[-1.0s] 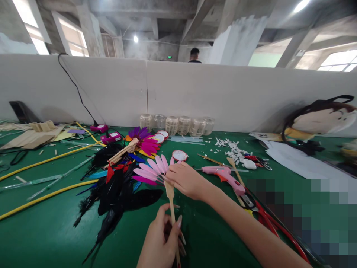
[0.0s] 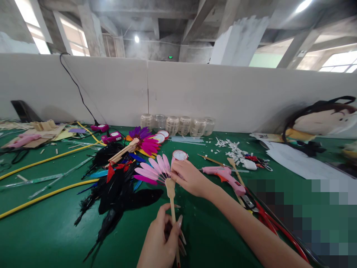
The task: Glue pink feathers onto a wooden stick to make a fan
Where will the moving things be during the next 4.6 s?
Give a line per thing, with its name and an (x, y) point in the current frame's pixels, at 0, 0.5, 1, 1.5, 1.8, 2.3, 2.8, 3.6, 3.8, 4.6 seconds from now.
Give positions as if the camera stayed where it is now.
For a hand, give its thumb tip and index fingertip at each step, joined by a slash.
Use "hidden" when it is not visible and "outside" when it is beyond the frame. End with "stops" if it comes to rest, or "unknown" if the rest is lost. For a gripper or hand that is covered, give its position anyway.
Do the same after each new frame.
pink feather fan with wooden handle: (170, 182) (170, 182) (168, 182) (168, 182) (169, 182) (169, 182) (145, 178) (157, 179) stops
left hand: (182, 217)/(177, 207) (181, 217)/(177, 208) (182, 218)/(176, 206) (182, 217)/(176, 206) (182, 218)/(176, 206) (181, 216)/(176, 207) (166, 208)/(159, 199) (173, 214)/(167, 205) stops
right hand: (169, 173)/(176, 179) (173, 170)/(182, 181) (219, 153)/(241, 162) (217, 150)/(218, 159) (201, 179)/(201, 192) (183, 180)/(191, 190) (197, 212)/(219, 219) (195, 177)/(190, 173) (204, 170)/(199, 166) (195, 147)/(191, 156)

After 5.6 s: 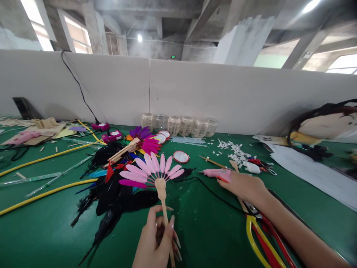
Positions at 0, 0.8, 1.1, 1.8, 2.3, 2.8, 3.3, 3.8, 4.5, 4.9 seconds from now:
pink feather fan with wooden handle: (160, 182) (166, 183) (167, 184) (167, 183) (166, 183) (162, 182) (156, 181) (160, 183) (152, 180) (154, 180)
pink hot glue gun: (222, 175) (211, 169) (208, 171) (207, 173) (206, 174) (206, 184) (229, 163) (223, 171) (225, 169) (225, 169)
left hand: (175, 218)/(169, 212) (178, 222)/(173, 214) (179, 222)/(174, 214) (179, 222)/(173, 214) (179, 222)/(173, 213) (175, 220)/(169, 210) (173, 216)/(167, 209) (175, 217)/(168, 210) (168, 213)/(160, 206) (169, 213)/(162, 205)
right hand: (216, 180)/(225, 183) (208, 177)/(218, 177) (209, 180)/(217, 181) (210, 180)/(214, 179) (210, 181)/(214, 179) (209, 186)/(210, 179) (225, 171)/(230, 173) (219, 175)/(227, 170) (187, 154)/(191, 157) (178, 154)/(179, 155)

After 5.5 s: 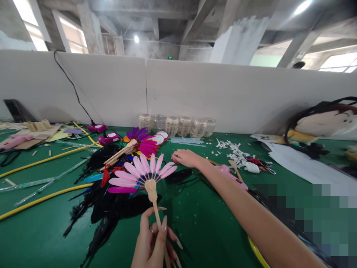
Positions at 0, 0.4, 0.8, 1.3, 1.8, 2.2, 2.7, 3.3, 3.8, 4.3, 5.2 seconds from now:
pink feather fan with wooden handle: (151, 183) (150, 183) (151, 184) (151, 183) (152, 184) (151, 184) (151, 183) (156, 185) (163, 188) stops
left hand: (167, 218)/(158, 211) (167, 218)/(159, 210) (167, 219)/(159, 211) (167, 219)/(160, 210) (167, 219)/(161, 211) (167, 220)/(160, 210) (166, 219)/(161, 211) (171, 222)/(163, 212) (176, 227)/(170, 217) stops
right hand: (173, 157)/(176, 161) (174, 158)/(174, 160) (174, 158)/(176, 161) (178, 155)/(179, 159) (178, 159)/(182, 162) (177, 155)/(180, 159) (178, 156)/(182, 158) (188, 150)/(191, 161) (174, 184)/(178, 194) (170, 186)/(173, 192) (172, 181)/(175, 189)

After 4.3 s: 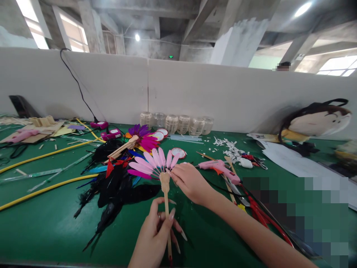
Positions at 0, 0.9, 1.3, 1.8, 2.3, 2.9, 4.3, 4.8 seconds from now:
pink hot glue gun: (218, 166) (218, 166) (218, 166) (218, 166) (218, 166) (218, 166) (211, 148) (193, 163)
right hand: (170, 175)/(173, 181) (172, 171)/(175, 178) (170, 173)/(175, 177) (174, 169)/(168, 164) (170, 183)/(160, 171) (203, 155)/(200, 152) (210, 163)/(224, 161) (198, 175)/(204, 178)

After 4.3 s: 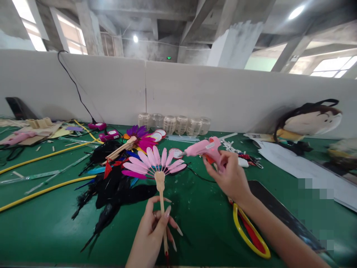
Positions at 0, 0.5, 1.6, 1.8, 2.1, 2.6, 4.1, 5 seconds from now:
pink hot glue gun: (207, 148) (189, 163) (187, 164) (188, 164) (189, 165) (189, 173) (214, 162) (211, 160)
right hand: (206, 163)/(219, 161) (194, 174)/(200, 177) (195, 174)/(198, 178) (195, 174)/(199, 179) (197, 174)/(200, 181) (200, 178)/(200, 187) (210, 162)/(219, 165) (174, 154)/(178, 156)

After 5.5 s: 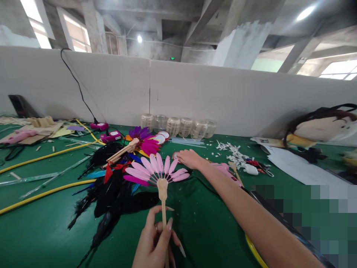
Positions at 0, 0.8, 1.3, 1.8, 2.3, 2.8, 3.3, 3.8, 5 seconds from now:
pink feather fan with wooden handle: (162, 183) (163, 183) (164, 186) (164, 186) (165, 186) (166, 186) (166, 184) (166, 185) (138, 156)
left hand: (172, 217)/(168, 210) (172, 218)/(167, 210) (174, 217)/(168, 211) (173, 218)/(169, 210) (175, 218)/(171, 211) (175, 219)/(171, 211) (175, 219)/(171, 211) (176, 219)/(172, 211) (135, 195)/(136, 183)
right hand: (178, 158)/(177, 159) (180, 152)/(182, 156) (162, 181)/(166, 182) (160, 183)/(162, 184) (159, 183)/(163, 183) (159, 184)/(165, 183) (166, 170)/(173, 169) (159, 177)/(169, 172) (216, 197)/(216, 200)

